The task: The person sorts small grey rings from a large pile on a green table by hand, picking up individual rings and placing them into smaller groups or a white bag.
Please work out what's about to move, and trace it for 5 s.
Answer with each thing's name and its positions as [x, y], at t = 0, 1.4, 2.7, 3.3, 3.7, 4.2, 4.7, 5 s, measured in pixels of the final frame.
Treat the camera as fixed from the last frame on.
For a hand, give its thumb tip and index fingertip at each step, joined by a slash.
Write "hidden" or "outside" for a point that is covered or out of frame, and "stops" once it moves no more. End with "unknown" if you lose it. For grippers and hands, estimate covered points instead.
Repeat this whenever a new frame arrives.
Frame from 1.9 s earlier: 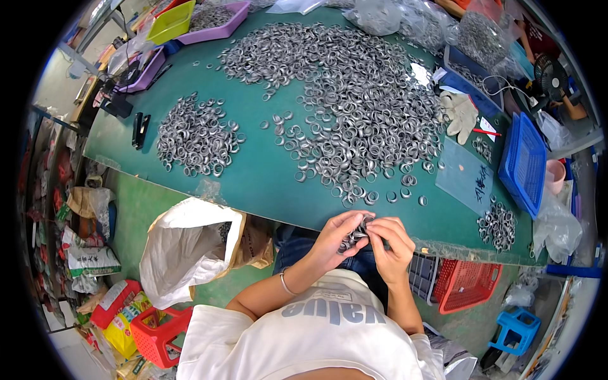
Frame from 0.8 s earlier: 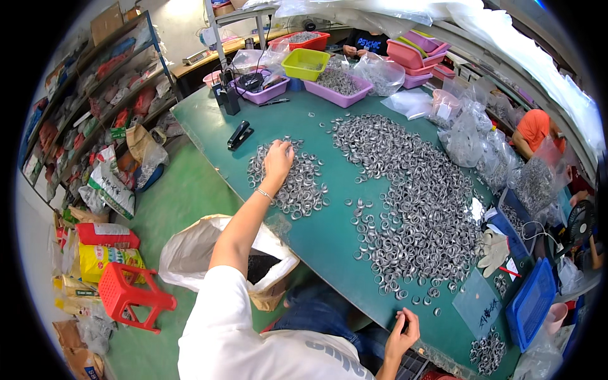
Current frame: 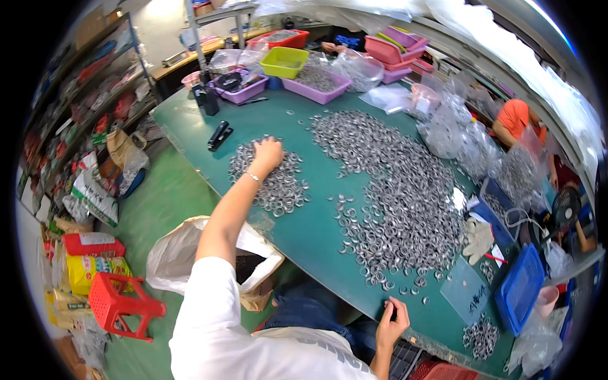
large pile of grey rings: [401, 190] [405, 182] [404, 185] [397, 188] [406, 200] [418, 218] stops
handful of grey rings: hidden hidden hidden hidden hidden hidden [385, 304] [373, 304]
left hand: [282, 154]/[275, 147] [356, 140]/[347, 129] [405, 209]/[401, 192] [409, 240]/[417, 224] [398, 264]/[410, 259] [388, 282]/[401, 275] [383, 308]/[391, 301] [374, 306]/[386, 300]
right hand: [391, 304]/[390, 299] [393, 245]/[407, 224] [403, 253]/[414, 243] [406, 267]/[416, 258] [404, 277]/[414, 270] [418, 286]/[420, 282] [397, 305]/[393, 306] [412, 279]/[417, 278]

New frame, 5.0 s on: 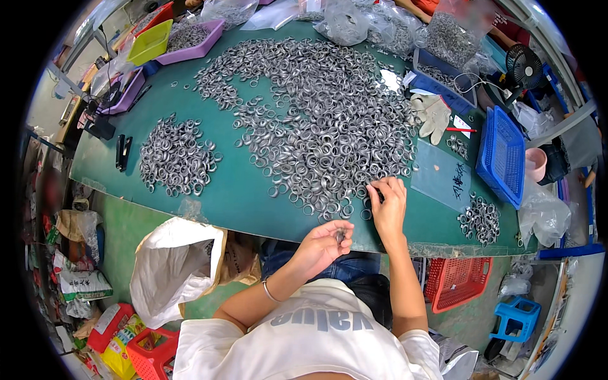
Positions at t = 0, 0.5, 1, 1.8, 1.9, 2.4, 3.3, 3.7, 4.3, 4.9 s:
left hand: [341, 238]/[351, 225] [345, 230]/[359, 228] [346, 245]/[357, 231] [348, 230]/[359, 226] [348, 230]/[359, 226] [350, 224]/[360, 228] [347, 230]/[360, 237] [348, 226]/[358, 219] [356, 238]/[369, 229] [353, 234]/[369, 230]
right hand: [371, 188]/[376, 185] [367, 227]/[371, 221] [365, 222]/[371, 214] [387, 202]/[388, 197] [387, 203]/[388, 200] [374, 223]/[377, 215] [367, 208]/[374, 205] [372, 221]/[369, 227] [364, 243]/[373, 234] [370, 243]/[371, 244]

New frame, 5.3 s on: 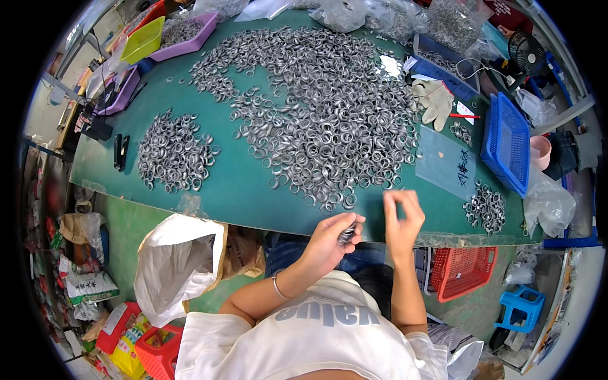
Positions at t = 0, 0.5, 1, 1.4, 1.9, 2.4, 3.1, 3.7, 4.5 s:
handful of grey rings: [347, 234] [350, 227] [345, 233] [346, 233] [347, 227] [350, 233] [352, 231] [354, 224] [348, 221]
left hand: [352, 218]/[364, 218] [353, 212]/[364, 207] [355, 219]/[363, 211] [352, 212]/[364, 211] [350, 210]/[363, 213] [358, 218]/[364, 212] [353, 211]/[362, 218] [354, 207]/[365, 208] [346, 203]/[363, 203]
right hand: [383, 201]/[384, 198] [365, 214]/[368, 209] [390, 170]/[390, 162] [389, 192]/[379, 192] [380, 206]/[381, 197] [387, 192]/[385, 188] [388, 189]/[392, 182] [370, 213]/[373, 208] [383, 191]/[379, 192]

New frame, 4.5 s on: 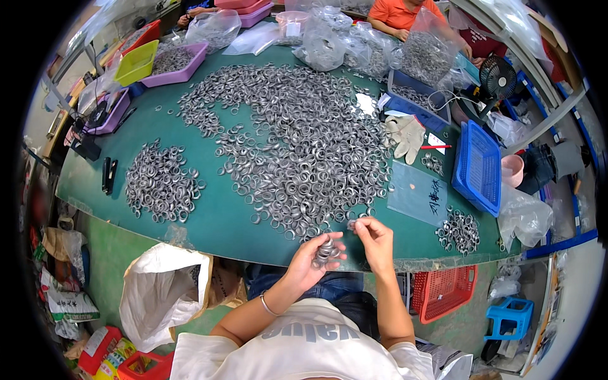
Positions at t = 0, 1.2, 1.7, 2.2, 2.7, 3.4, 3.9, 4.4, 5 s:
handful of grey rings: [325, 253] [325, 252] [326, 253] [326, 252] [324, 248] [158, 186] [165, 187] hidden hidden
handful of grey rings: hidden hidden hidden hidden hidden hidden hidden [335, 239] [306, 253]
left hand: [322, 236]/[338, 235] [325, 238]/[335, 230] [328, 241]/[336, 229] [328, 240]/[338, 231] [327, 247]/[333, 231] [165, 181]/[162, 176] [176, 180]/[173, 175] [283, 237]/[285, 209] [309, 255]/[318, 246]
right hand: [357, 223]/[352, 225] [363, 205]/[365, 200] [360, 209]/[363, 207] [340, 248]/[342, 241] [344, 245]/[346, 236] [336, 220]/[334, 210] [352, 221]/[355, 219] [341, 243]/[338, 239] [355, 215]/[356, 208]

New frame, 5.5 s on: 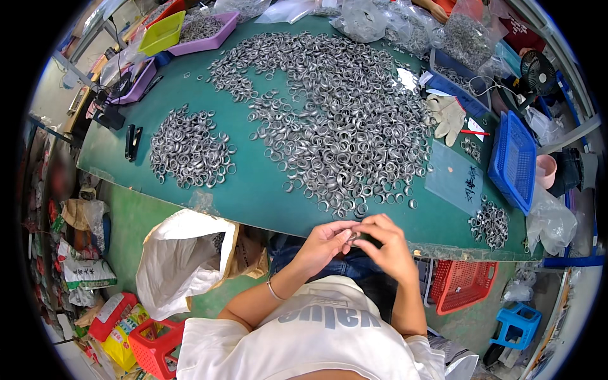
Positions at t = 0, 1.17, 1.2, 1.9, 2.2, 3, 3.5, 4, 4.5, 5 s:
handful of grey rings: [350, 237] [339, 247] [340, 247] [340, 242] [339, 240] [327, 239] [325, 242] [326, 240] [328, 243] [321, 237]
left hand: [347, 232]/[358, 226] [346, 231]/[356, 240] [346, 231]/[357, 237] [342, 229]/[352, 228] [342, 230]/[351, 224] [341, 240]/[343, 224] [329, 230]/[335, 223] [346, 242]/[345, 222] [333, 232]/[344, 225] [319, 225]/[333, 221]
right hand: [361, 238]/[361, 226] [373, 214]/[370, 206] [373, 214]/[371, 206] [366, 219]/[368, 212] [359, 230]/[354, 235] [353, 227]/[347, 228] [342, 219]/[349, 212] [350, 230]/[346, 233] [341, 241]/[341, 232] [342, 220]/[348, 211]

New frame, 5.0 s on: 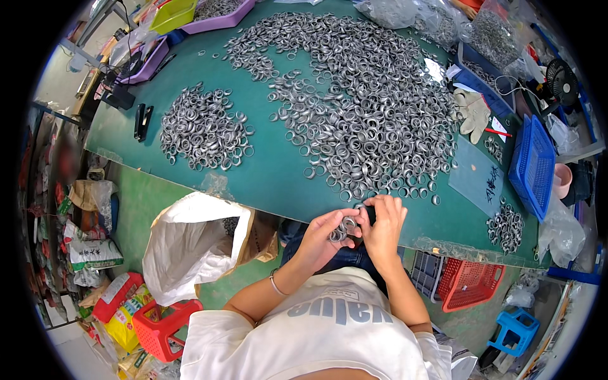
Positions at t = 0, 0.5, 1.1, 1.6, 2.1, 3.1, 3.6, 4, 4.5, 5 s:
handful of grey rings: [342, 229] [348, 230] [344, 235] [351, 223] [353, 225] [359, 225] [360, 226] [361, 230] [363, 231] [350, 238]
left hand: [341, 216]/[355, 212] [358, 225]/[365, 216] [346, 222]/[356, 223] [356, 223]/[366, 213] [358, 232]/[368, 212] [361, 222]/[372, 211] [361, 223]/[371, 211] [366, 235]/[375, 218] [366, 234]/[379, 220] [356, 216]/[365, 220]
right hand: [363, 211]/[370, 202] [364, 227]/[365, 220] [363, 196]/[368, 194] [366, 226]/[367, 218] [368, 188]/[373, 180] [377, 232]/[371, 222] [373, 230]/[373, 222] [377, 237]/[380, 231] [378, 243]/[381, 233] [381, 206]/[383, 197]

